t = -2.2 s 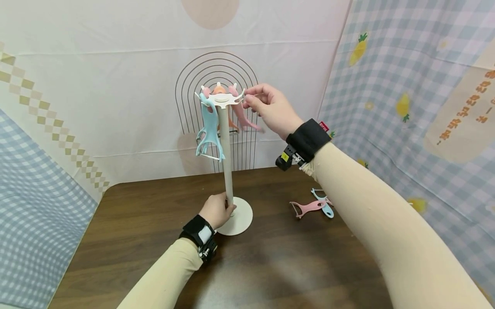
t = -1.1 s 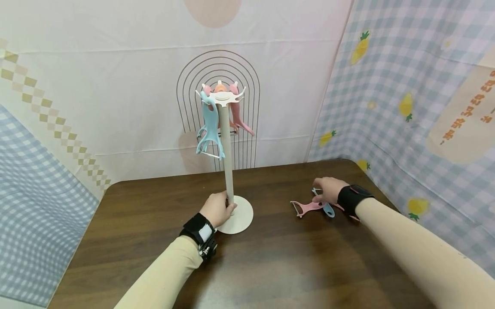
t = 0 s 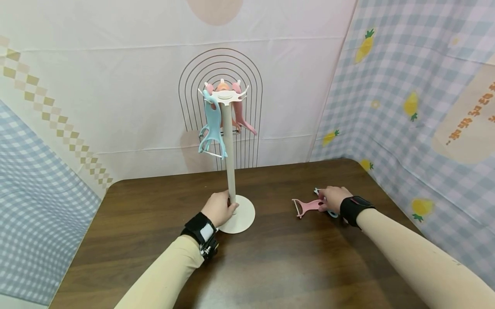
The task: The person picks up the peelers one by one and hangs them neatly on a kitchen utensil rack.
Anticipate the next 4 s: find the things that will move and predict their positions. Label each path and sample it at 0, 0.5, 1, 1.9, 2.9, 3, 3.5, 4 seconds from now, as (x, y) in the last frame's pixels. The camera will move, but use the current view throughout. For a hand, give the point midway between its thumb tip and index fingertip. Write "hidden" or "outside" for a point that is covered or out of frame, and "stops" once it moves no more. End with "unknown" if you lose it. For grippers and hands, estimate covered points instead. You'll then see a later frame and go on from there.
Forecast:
pink peeler: (310, 206) (311, 207) (301, 203) (290, 151) (263, 117) (260, 116) (256, 113) (254, 114)
right hand: (321, 205) (322, 207) (312, 199) (301, 146) (265, 98) (263, 97) (259, 93) (255, 96)

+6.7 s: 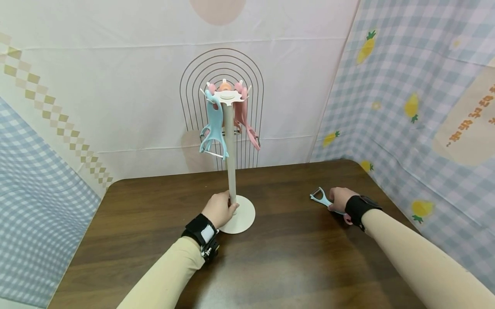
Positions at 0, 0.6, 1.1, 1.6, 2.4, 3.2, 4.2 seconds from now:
light blue peeler: (326, 202) (326, 202) (325, 200) (320, 193) (292, 152) (274, 132) (251, 126)
right hand: (332, 205) (332, 207) (331, 207) (325, 198) (299, 153) (278, 124) (253, 116)

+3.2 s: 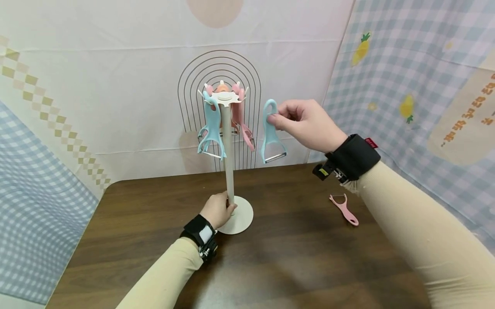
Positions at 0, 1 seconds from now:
light blue peeler: (271, 132) (249, 127)
right hand: (275, 125) (250, 117)

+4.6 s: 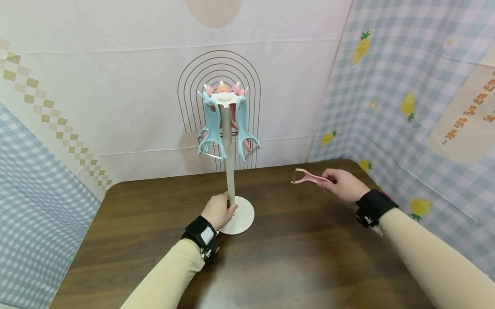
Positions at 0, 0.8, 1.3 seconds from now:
pink peeler: (312, 179) (277, 155) (234, 136)
right hand: (322, 184) (286, 142) (246, 123)

